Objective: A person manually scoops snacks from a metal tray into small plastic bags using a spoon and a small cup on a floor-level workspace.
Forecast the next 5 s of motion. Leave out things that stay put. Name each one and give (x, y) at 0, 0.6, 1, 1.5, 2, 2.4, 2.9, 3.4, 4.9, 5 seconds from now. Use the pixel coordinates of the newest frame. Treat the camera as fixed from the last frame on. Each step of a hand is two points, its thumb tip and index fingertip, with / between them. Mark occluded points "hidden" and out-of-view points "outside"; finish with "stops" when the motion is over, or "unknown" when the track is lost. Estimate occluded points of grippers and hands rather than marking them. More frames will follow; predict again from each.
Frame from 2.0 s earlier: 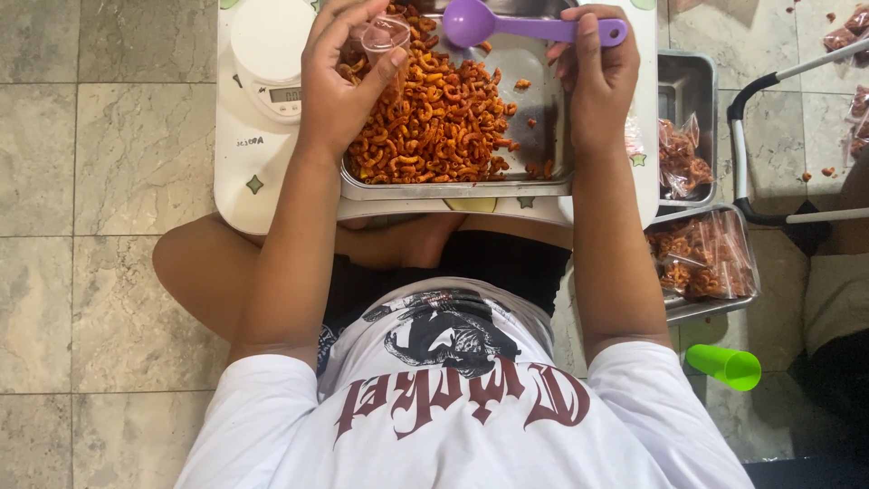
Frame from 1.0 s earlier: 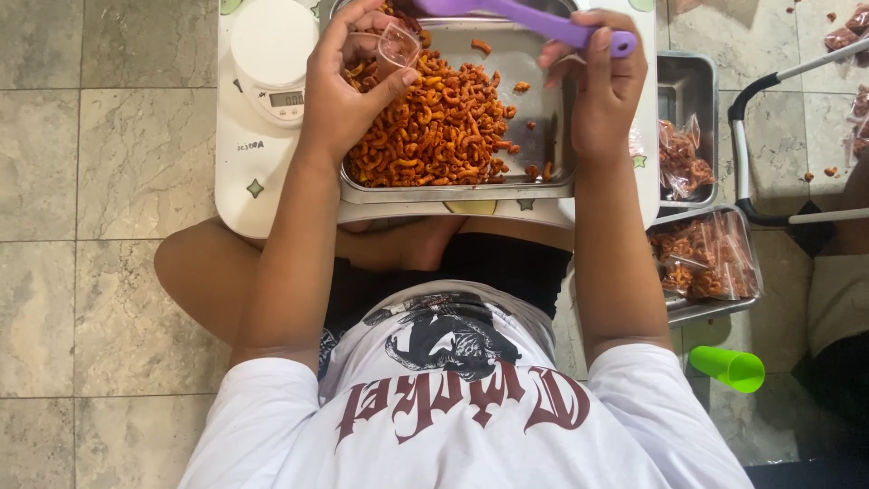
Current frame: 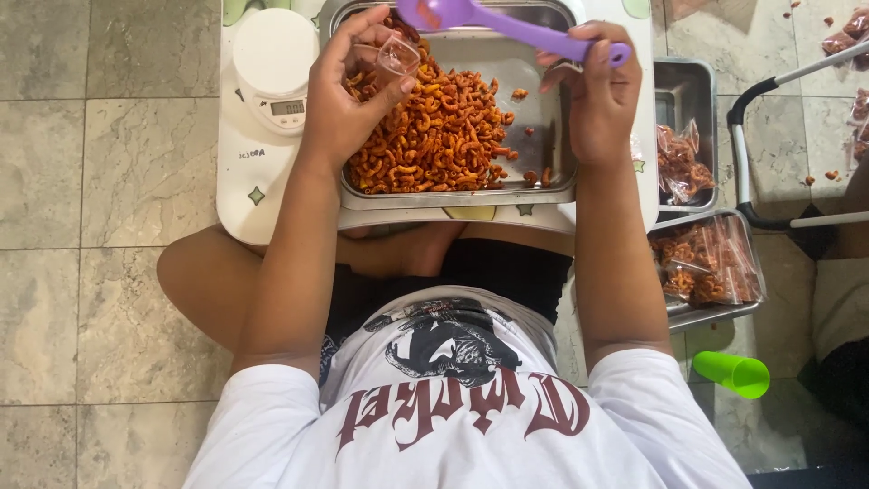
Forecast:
purple plastic spoon: (505, 24) (509, 52) (513, 25) (502, 52) (521, 22) (498, 38) (495, 28) (497, 56) (504, 50) (509, 41)
left hand: (417, 87)/(385, 13) (403, 73)/(376, 14) (412, 84)/(381, 13) (407, 75)/(378, 12) (415, 83)/(384, 12) (416, 86)/(383, 11) (413, 82)/(381, 10) (400, 68)/(373, 12) stops
right hand: (600, 46)/(577, 35) (574, 36)/(554, 36) (605, 37)/(579, 28) (561, 43)/(545, 44) (609, 36)/(587, 24) (590, 50)/(568, 38) (573, 63)/(555, 47) (557, 46)/(541, 42) (571, 37)/(553, 35) (569, 34)/(554, 31)

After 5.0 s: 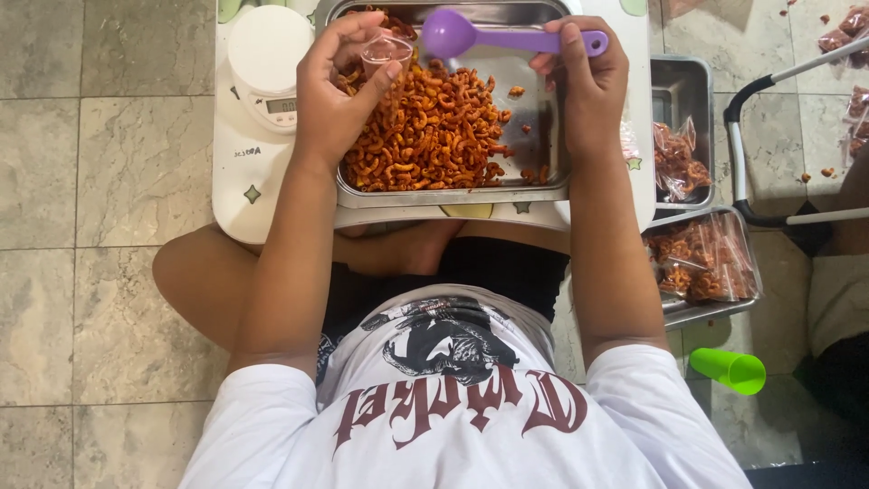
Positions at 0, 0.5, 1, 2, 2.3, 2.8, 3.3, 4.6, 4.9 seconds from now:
purple plastic spoon: (506, 39) (499, 40) (502, 33) (501, 51) (505, 40) (502, 22) (498, 49) (502, 27) (503, 25)
right hand: (566, 31)/(551, 29) (548, 40)/(533, 34) (576, 34)/(553, 26) (563, 34)/(543, 34) (583, 29)/(558, 29) (577, 47)/(559, 30) (560, 36)/(543, 34) (588, 39)/(563, 30) (577, 38)/(557, 30)

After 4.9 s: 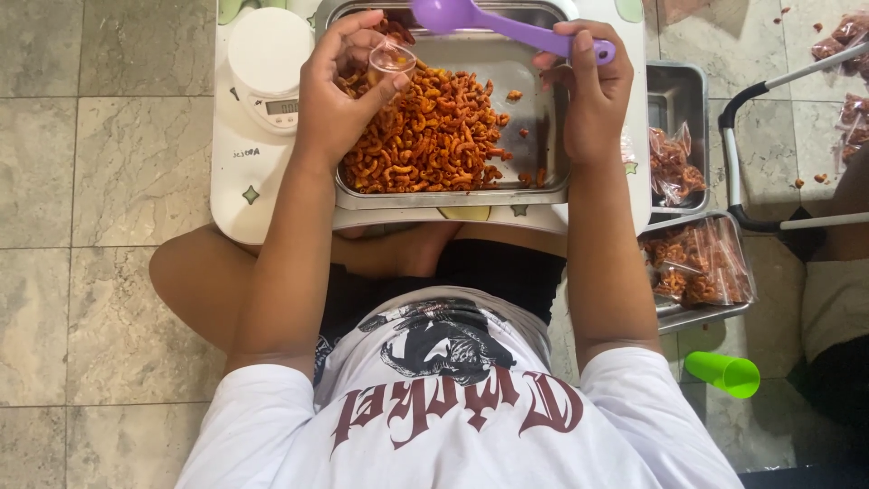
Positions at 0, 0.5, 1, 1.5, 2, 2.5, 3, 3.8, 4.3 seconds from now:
purple plastic spoon: (505, 27) (499, 51) (512, 32) (508, 46) (504, 46) (478, 54) (506, 56) (489, 38) (489, 65)
left hand: (410, 82)/(378, 18) (409, 76)/(379, 20) (411, 79)/(377, 15) (402, 71)/(378, 23) (400, 72)/(371, 16) (412, 81)/(373, 15) (398, 69)/(376, 25) (413, 79)/(371, 12) (410, 79)/(383, 22)
right hand: (579, 40)/(558, 32) (570, 40)/(549, 39) (589, 39)/(566, 33) (560, 49)/(544, 45) (570, 44)/(547, 37) (553, 76)/(537, 60) (561, 49)/(544, 49) (572, 63)/(552, 46) (540, 59)/(523, 58)

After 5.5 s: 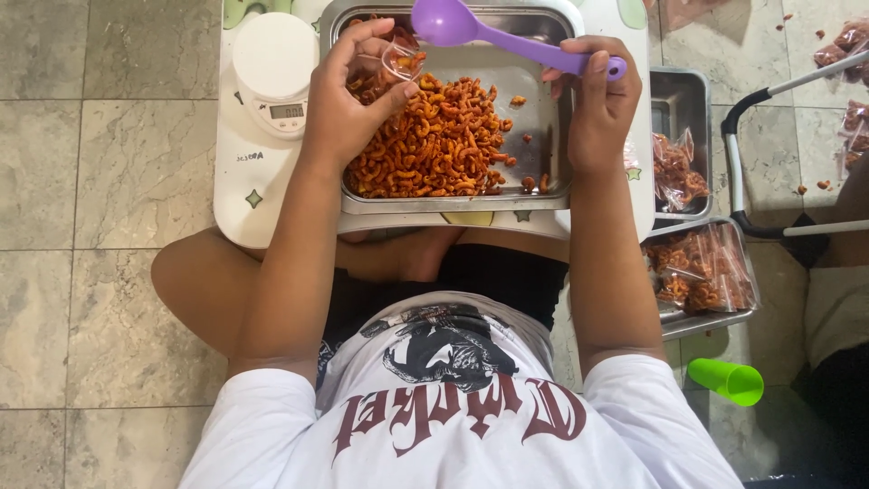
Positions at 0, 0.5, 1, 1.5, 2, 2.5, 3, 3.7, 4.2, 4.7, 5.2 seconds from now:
purple plastic spoon: (511, 43) (521, 33) (527, 43) (546, 38) (556, 31) (545, 42) (556, 33) (546, 35) (541, 38) stops
small clear plastic bag: (399, 64) (396, 63) (366, 55) (282, 56) (276, 61) (271, 55) (271, 55) (269, 51) (344, 63) (349, 69) (340, 65)
left hand: (422, 95)/(390, 25) (419, 85)/(388, 23) (371, 54)/(347, 19) (278, 27)/(258, 26) (235, 29)/(215, 24) (220, 30)/(225, 30) (240, 30)/(221, 12) (298, 47)/(263, 33) (350, 59)/(345, 52) (345, 64)/(345, 55) (340, 56)/(342, 54)
right hand: (601, 55)/(570, 48) (620, 54)/(587, 44) (608, 35)/(580, 34) (636, 27)/(604, 29) (655, 25)/(620, 23) (626, 32)/(600, 30) (619, 26)/outside (608, 29)/outside (601, 35)/(627, 1) (604, 32)/(623, 5) (608, 32)/(623, 4)

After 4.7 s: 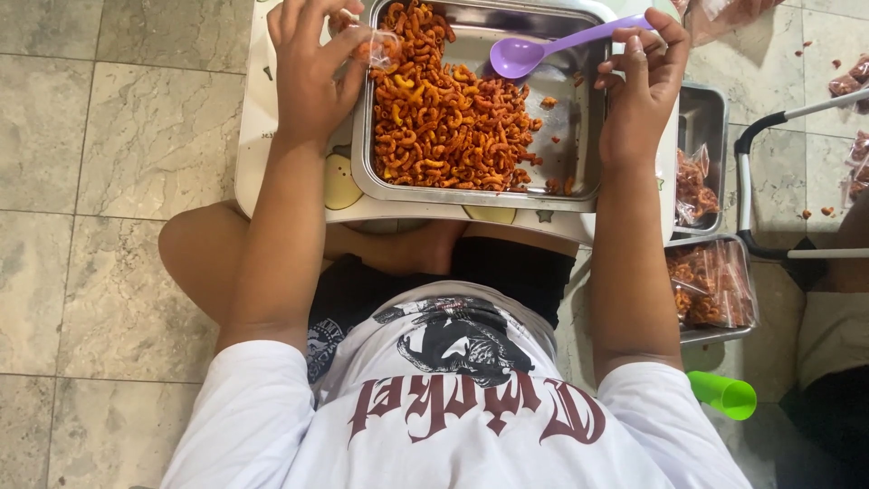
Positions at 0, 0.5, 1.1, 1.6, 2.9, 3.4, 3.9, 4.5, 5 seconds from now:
small clear plastic bag: (376, 50) (368, 46) (353, 40) (323, 24) (311, 26) (309, 20) (305, 20) (298, 29) (373, 125)
left hand: (374, 45)/(375, 35) (370, 36)/(373, 34) (366, 33)/(363, 29) (348, 25)/outside outside (292, 5)/outside (310, 6)/outside (309, 14)/(295, 8) (395, 129)/(375, 100)

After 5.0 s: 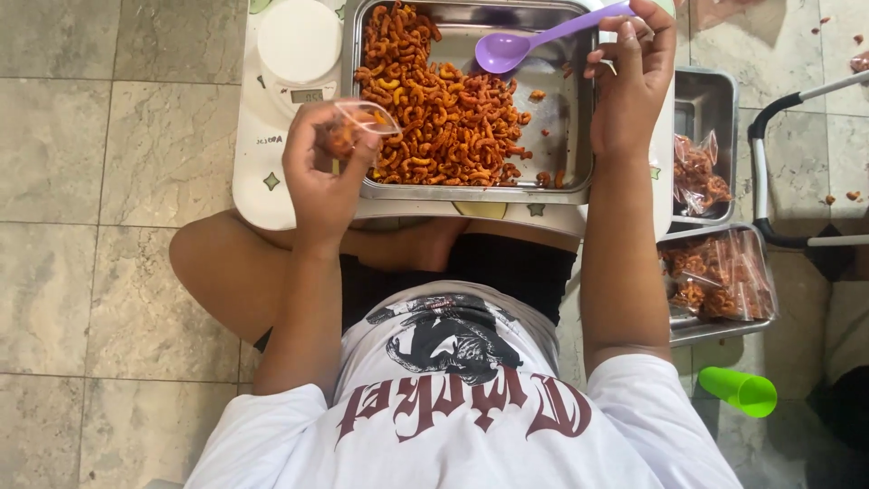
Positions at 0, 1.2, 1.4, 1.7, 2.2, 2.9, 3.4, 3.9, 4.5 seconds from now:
small clear plastic bag: (357, 129) (409, 113) (421, 123) (427, 121) (424, 90) (394, 60) (400, 58) (397, 61) (389, 58)
left hand: (377, 132)/(356, 104) (407, 115)/(411, 83) (420, 120)/(406, 79) (428, 132)/(423, 102) (443, 105)/(442, 63) (399, 42)/(386, 48) (413, 74)/(399, 52) (413, 80)/(399, 40) (417, 78)/(401, 30)
right hand: (627, 31)/(639, 7) (624, 32)/(629, 11) (624, 32)/(629, 12) (624, 33)/(626, 15) (627, 31)/(622, 20) stops

